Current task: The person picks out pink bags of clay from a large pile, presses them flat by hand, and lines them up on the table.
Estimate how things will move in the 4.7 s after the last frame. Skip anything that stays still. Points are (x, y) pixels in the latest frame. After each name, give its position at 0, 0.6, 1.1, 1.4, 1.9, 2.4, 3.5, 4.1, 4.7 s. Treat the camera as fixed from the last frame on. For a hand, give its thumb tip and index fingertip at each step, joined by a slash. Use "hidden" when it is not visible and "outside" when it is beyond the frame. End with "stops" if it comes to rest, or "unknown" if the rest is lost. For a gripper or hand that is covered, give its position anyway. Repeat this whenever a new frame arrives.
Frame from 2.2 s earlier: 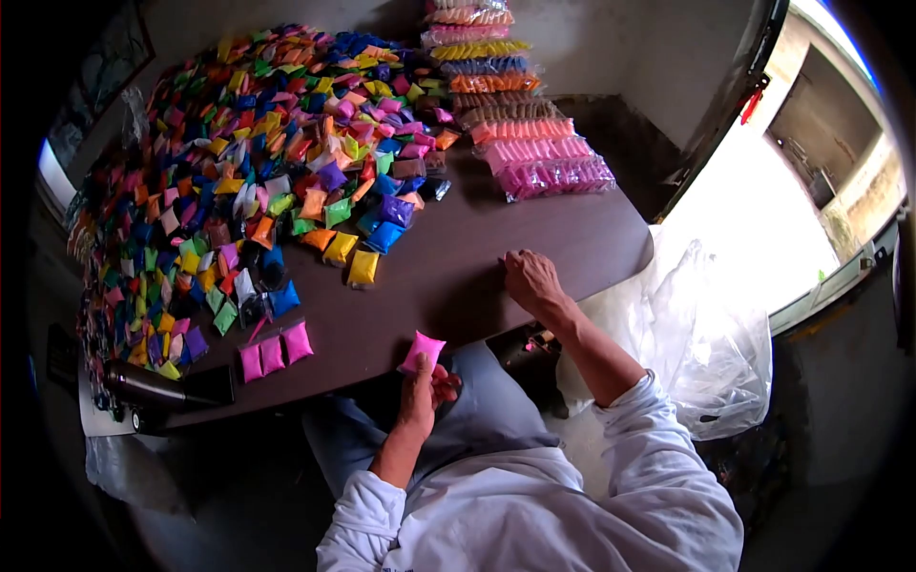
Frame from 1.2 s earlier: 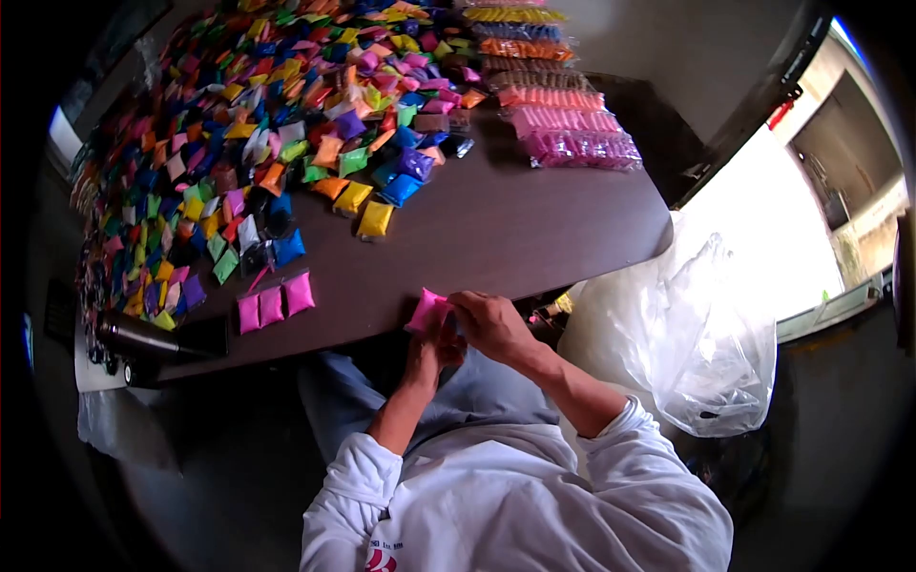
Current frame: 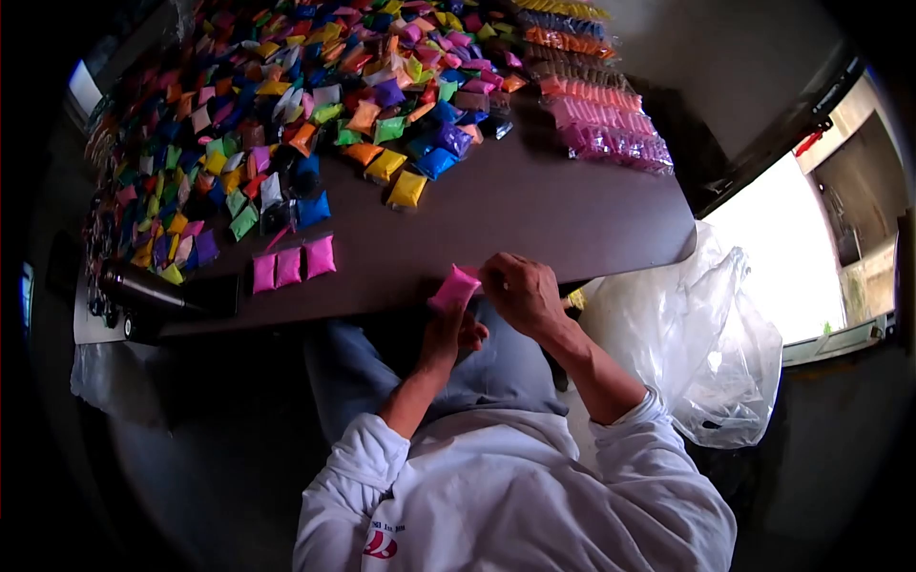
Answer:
pink clay bag: (454, 290) (451, 288) (451, 291) (454, 292) (452, 287) (441, 281) stops
pink plastic sculpting tool: hidden hidden hidden (484, 267) (448, 261) (444, 255) hidden hidden (450, 247)
left hand: (458, 299)/(473, 323) (460, 296)/(473, 324) (454, 300)/(470, 328) (452, 302)/(469, 330) (453, 310)/(467, 332) (429, 298)/(450, 320) (442, 288)/(469, 313) (445, 288)/(461, 318) (441, 289)/(454, 320)
right hand: (485, 274)/(491, 273) (475, 285)/(478, 285) (479, 278)/(483, 274) (496, 273)/(501, 267) (458, 280)/(457, 273) (454, 266)/(444, 264) (462, 271)/(472, 272) (466, 264)/(474, 265) (470, 244)/(478, 245)

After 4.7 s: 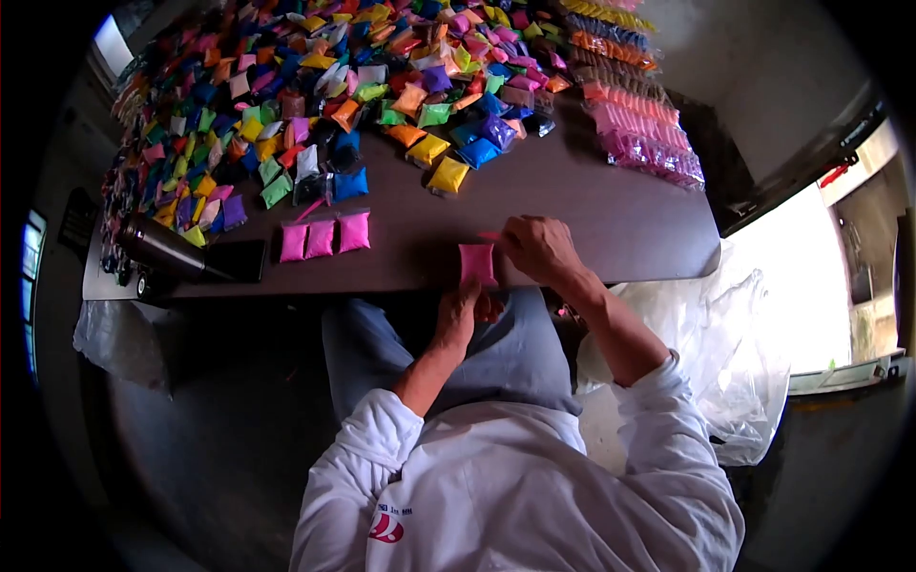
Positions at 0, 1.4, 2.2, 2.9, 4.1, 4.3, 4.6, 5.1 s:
pink clay bag: (477, 263) (465, 269) (397, 224) (376, 226) (365, 213) (362, 220) stops
pink plastic sculpting tool: (490, 236) (619, 215) stops
left hand: (477, 276)/(485, 308) (465, 284)/(478, 310) (426, 329)/(436, 345) (430, 332)/(438, 346) (426, 325)/(433, 339) (427, 325)/(437, 340) stops
right hand: (509, 235)/(516, 237) (486, 292)/(469, 265) (398, 206)/(400, 203) (377, 208)/(380, 203) (299, 237)/(290, 218) (362, 231)/(355, 201) (349, 250)/(353, 215) (342, 243)/(351, 212)

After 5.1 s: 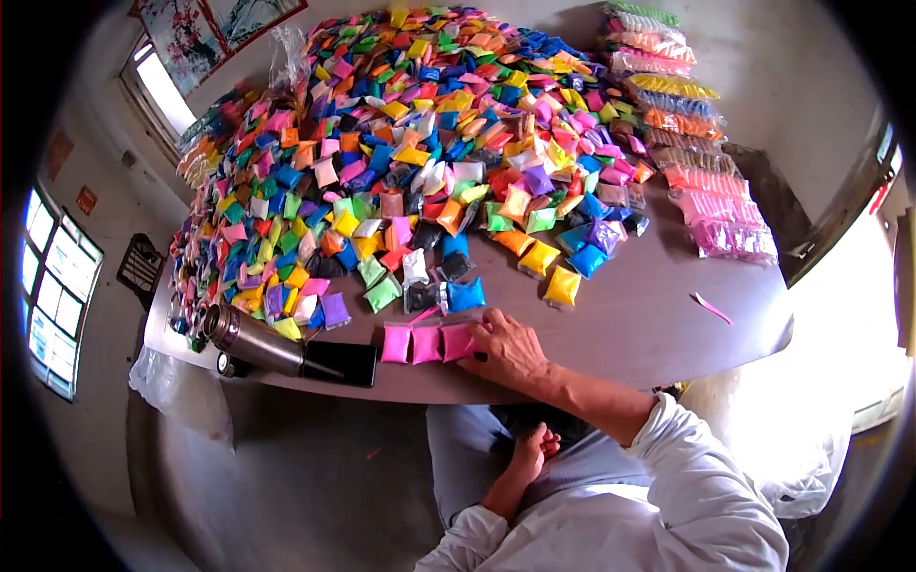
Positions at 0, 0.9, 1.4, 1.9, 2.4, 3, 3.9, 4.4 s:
pink clay bag: hidden hidden hidden (611, 166) (623, 159) (634, 301) (594, 425) (571, 449)
left hand: (541, 423)/(548, 436) (544, 423)/(548, 434) (545, 431)/(549, 435) (525, 438)/(534, 443) (521, 435)/(532, 442) (548, 422)/(551, 432) (564, 439)/(570, 448) (554, 447)/(582, 455)
right hand: (467, 359)/(475, 328) (501, 328)/(501, 321) (615, 231)/(615, 222) (612, 174)/(615, 169) (625, 159)/(624, 163) (638, 309)/(626, 302) (600, 431)/(591, 426) (582, 452)/(560, 439)

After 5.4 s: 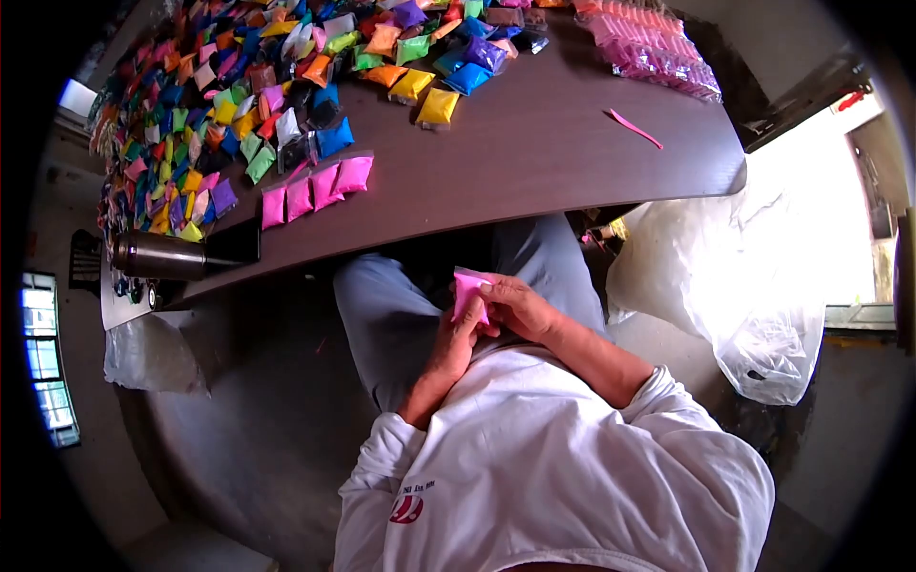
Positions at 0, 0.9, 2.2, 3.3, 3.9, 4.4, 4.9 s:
right hand: (485, 288)/(464, 290) (493, 298)/(493, 302) (497, 284)/(501, 293) (496, 286)/(499, 289) (490, 286)/(495, 292) (489, 285)/(490, 298) (489, 288)/(488, 297)

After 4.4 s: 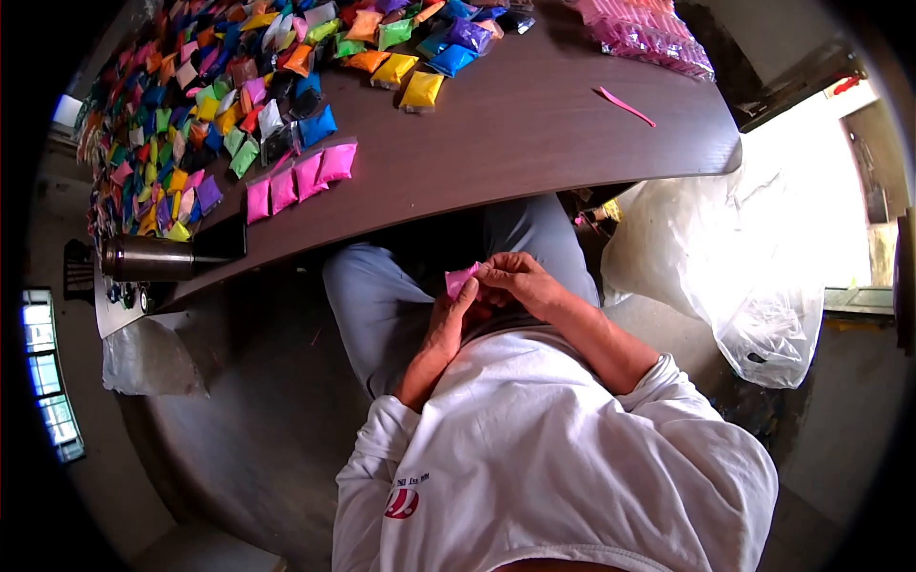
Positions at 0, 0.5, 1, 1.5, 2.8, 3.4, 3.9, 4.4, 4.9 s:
right hand: (480, 270)/(481, 283) (480, 273)/(479, 282) (480, 275)/(479, 278) (485, 276)/(483, 270) (479, 274)/(477, 264) (488, 271)/(481, 274) (480, 277)/(478, 281) stops

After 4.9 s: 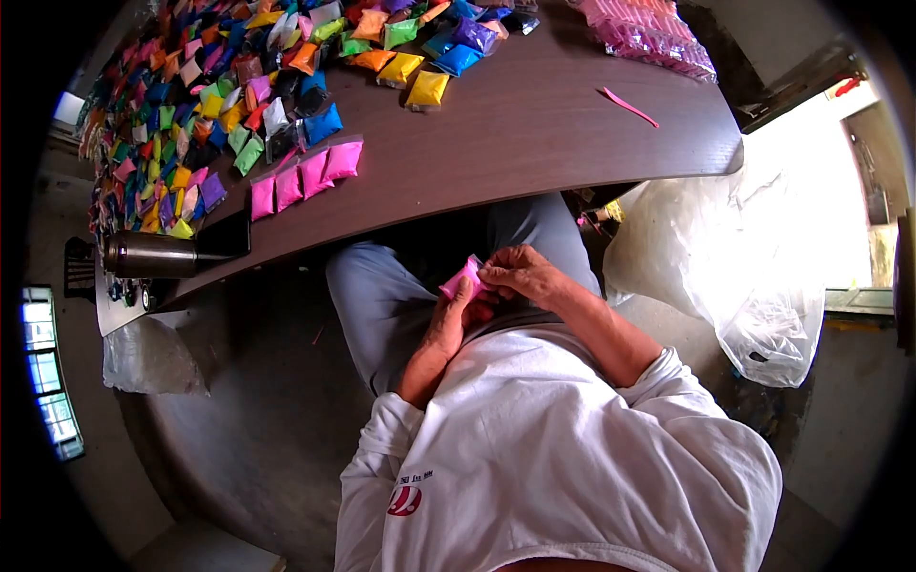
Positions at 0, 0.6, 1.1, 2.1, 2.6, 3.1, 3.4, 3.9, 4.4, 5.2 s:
pink clay bag: (462, 280) (462, 280) (456, 284) (472, 282) (464, 287) (474, 277) (482, 280) (454, 205) (380, 153) hidden
left hand: (464, 278)/(486, 280) (458, 277)/(481, 283) (466, 278)/(480, 281) (476, 281)/(488, 289) (478, 285)/(491, 281) (480, 287)/(492, 286) (483, 291)/(495, 291) (478, 283)/(490, 298) (462, 282)/(476, 297) (456, 279)/(475, 293)
right hand: (482, 273)/(486, 282) (534, 232)/(520, 245) (474, 268)/(478, 248) (556, 252)/(558, 243) (478, 277)/(479, 284) (483, 273)/(484, 275) (490, 276)/(491, 276) (466, 198)/(469, 191) (375, 139)/(376, 126) (347, 173)/(334, 149)

